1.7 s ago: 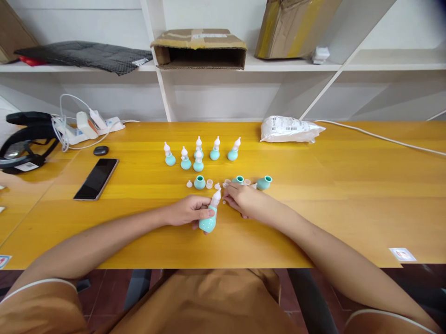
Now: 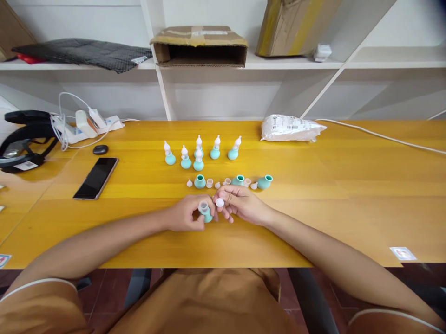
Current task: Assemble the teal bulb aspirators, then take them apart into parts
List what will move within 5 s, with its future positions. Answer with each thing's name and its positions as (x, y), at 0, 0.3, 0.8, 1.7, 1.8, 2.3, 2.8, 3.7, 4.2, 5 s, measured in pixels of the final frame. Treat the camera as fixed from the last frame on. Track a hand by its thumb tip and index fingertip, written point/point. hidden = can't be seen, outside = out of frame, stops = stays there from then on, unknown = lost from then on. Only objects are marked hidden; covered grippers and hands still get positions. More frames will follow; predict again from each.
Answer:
teal aspirator bulb: (206, 214) (196, 208) (196, 204) (199, 204) (200, 204) (200, 204) (201, 206) (201, 207) (202, 220) (205, 226)
clear aspirator chamber: (203, 208) (198, 202) (202, 195) (206, 196) (207, 196) (207, 196) (209, 199) (209, 199) (212, 219) (214, 225)
white aspirator nozzle: (220, 202) (214, 202) (210, 204) (214, 208) (215, 209) (215, 208) (215, 211) (216, 212) hidden hidden
left hand: (204, 223)/(210, 217) (211, 213)/(210, 201) (210, 206)/(209, 203) (214, 212)/(213, 208) (215, 213)/(214, 210) (216, 213)/(213, 208) (216, 216)/(216, 212) (218, 218)/(217, 212) (216, 229)/(217, 225) (216, 229)/(218, 228)
right hand: (218, 193)/(219, 203) (217, 203)/(215, 201) (215, 205)/(215, 202) (220, 207)/(218, 209) (221, 209)/(219, 212) (223, 209)/(218, 210) (237, 192)/(236, 196) (229, 198)/(228, 198) (212, 226)/(206, 218) (215, 230)/(207, 230)

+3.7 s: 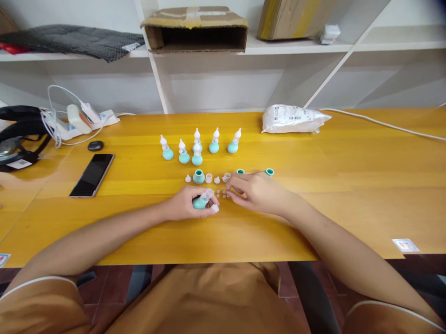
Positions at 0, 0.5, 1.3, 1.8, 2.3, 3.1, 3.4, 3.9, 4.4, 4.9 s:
teal aspirator bulb: (199, 203) (201, 216) (204, 222) (205, 221) (201, 219) (203, 217) (209, 220) (208, 217) (212, 223) (220, 226)
clear aspirator chamber: (208, 195) (211, 215) (214, 221) (318, 154) (283, 172) (278, 175) stops
white aspirator nozzle: (215, 208) hidden hidden (217, 223) (216, 220) (217, 219) (248, 194) (304, 149) (283, 175) (282, 178)
left hand: (217, 213)/(216, 208) (215, 225)/(216, 220) (215, 225)/(217, 223) (219, 227)/(219, 225) (218, 223)/(218, 221) (219, 222)/(214, 218) (226, 234)/(217, 221) (215, 228)/(219, 217) (214, 233)/(222, 220) (224, 244)/(218, 221)
right hand: (228, 193)/(228, 193) (210, 223)/(205, 214) (214, 226)/(206, 227) (309, 162)/(297, 151) (280, 173)/(279, 171) (272, 190)/(270, 184) (227, 228)/(217, 227) (293, 159)/(296, 151) (282, 177)/(281, 175) (294, 171)/(291, 174)

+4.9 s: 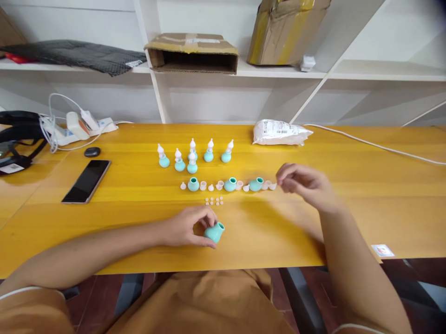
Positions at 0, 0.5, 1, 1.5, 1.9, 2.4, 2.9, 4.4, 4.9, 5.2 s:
teal aspirator bulb: (214, 233) (218, 232) (291, 187) (286, 184) (283, 185) (279, 187) (275, 187) stops
teal aspirator bulb: (226, 158) (226, 158) (226, 158) (226, 158) (226, 158) (226, 158) (226, 158) (198, 223) stops
clear aspirator chamber: (229, 151) (229, 151) (229, 151) (229, 151) (229, 151) (229, 151) (229, 151) (209, 209) stops
white aspirator nozzle: (231, 145) (231, 145) (231, 145) (231, 145) (231, 145) (231, 145) (231, 145) (215, 203) stops
left hand: (217, 251)/(212, 228) (219, 242)/(214, 228) (215, 236)/(218, 229) (213, 238)/(219, 228) (214, 239)/(219, 230) (210, 232)/(213, 239) (208, 232)/(211, 241) (210, 219)/(207, 224) stops
right hand: (281, 180)/(279, 183) (236, 243)/(224, 223) (299, 185)/(294, 181) (282, 187)/(281, 180) (279, 189)/(277, 182) (285, 184)/(281, 177) (231, 146)/(229, 142) (217, 215)/(211, 212) (218, 219)/(212, 215) (217, 216)/(214, 217)

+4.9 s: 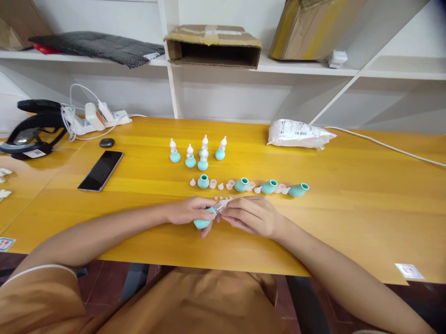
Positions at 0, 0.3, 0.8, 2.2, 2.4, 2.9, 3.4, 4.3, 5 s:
clear aspirator chamber: (218, 209) (218, 209) (217, 219) (217, 214) (217, 214) (215, 222) (206, 217) (208, 210) (211, 212)
white aspirator nozzle: (224, 203) (223, 203) (226, 216) (222, 209) (224, 210) (227, 215) (219, 221) (215, 213) (218, 216)
left hand: (220, 215)/(216, 222) (221, 218)/(218, 222) (218, 232)/(212, 231) (219, 222)/(213, 228) (219, 220)/(212, 226) (208, 230)/(214, 234) (218, 225)/(220, 220) (216, 220)/(213, 209) (219, 222)/(218, 215)
right hand: (227, 218)/(222, 214) (226, 214)/(224, 215) (243, 194)/(241, 198) (234, 212)/(224, 205) (225, 215)/(218, 204) (231, 205)/(238, 220) (221, 214)/(221, 224) (225, 215)/(218, 213) (223, 219)/(225, 222)

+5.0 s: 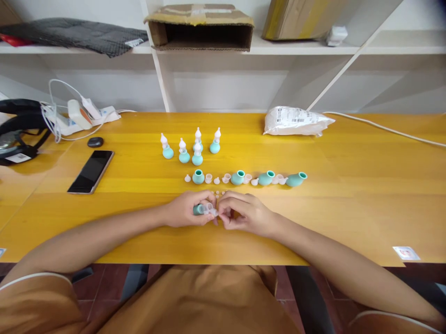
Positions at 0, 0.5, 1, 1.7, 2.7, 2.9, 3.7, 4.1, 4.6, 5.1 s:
teal aspirator bulb: (198, 210) (198, 211) (198, 210) (199, 208) (187, 198) (186, 200) (198, 201) (200, 211) (205, 221) (215, 246)
clear aspirator chamber: (208, 208) (206, 209) (207, 208) (208, 205) (192, 193) (189, 189) (215, 200) (217, 214) (220, 222) (235, 234)
white aspirator nozzle: (214, 212) (213, 215) (214, 215) (216, 213) (221, 200) (212, 208) (209, 211) stops
left hand: (215, 218)/(214, 211) (214, 219)/(213, 214) (216, 219)/(214, 215) (219, 217)/(210, 214) (197, 199)/(196, 199) (190, 192)/(192, 193) (211, 207)/(212, 186) (211, 220)/(213, 201) (210, 236)/(217, 217) (210, 254)/(210, 257)
right hand: (220, 215)/(221, 218) (243, 192)/(243, 201) (237, 195)/(238, 204) (216, 219)/(214, 212) (223, 205)/(219, 203) (214, 211)/(212, 209) (219, 205)/(210, 194) (224, 216)/(209, 208) (217, 225)/(222, 224) (240, 227)/(229, 230)

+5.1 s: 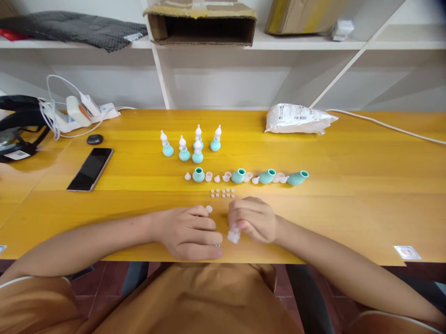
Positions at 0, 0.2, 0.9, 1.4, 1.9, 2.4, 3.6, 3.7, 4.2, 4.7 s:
teal aspirator bulb: (215, 244) (200, 213) (197, 202) stops
clear aspirator chamber: (235, 233) (243, 208) (220, 208) stops
teal bulb aspirator with white nozzle: (183, 150) (183, 150) (183, 150) (183, 150) (184, 151) (182, 160) (210, 242) stops
left hand: (209, 252)/(210, 256) (209, 226)/(212, 217) (201, 208)/(206, 201) (192, 190)/(197, 185) (179, 161)/(190, 155) (184, 168)/(191, 162) (220, 246)/(223, 241) (219, 250)/(222, 246) (210, 243)/(225, 236) (209, 243)/(230, 235)
right hand: (240, 226)/(228, 229) (250, 204)/(240, 207) (219, 215)/(219, 212) (219, 217)/(212, 204) (224, 210)/(214, 202) (233, 197)/(223, 196) (225, 240)/(217, 228) (226, 244)/(217, 227) (227, 234)/(219, 229) (226, 232)/(227, 232)

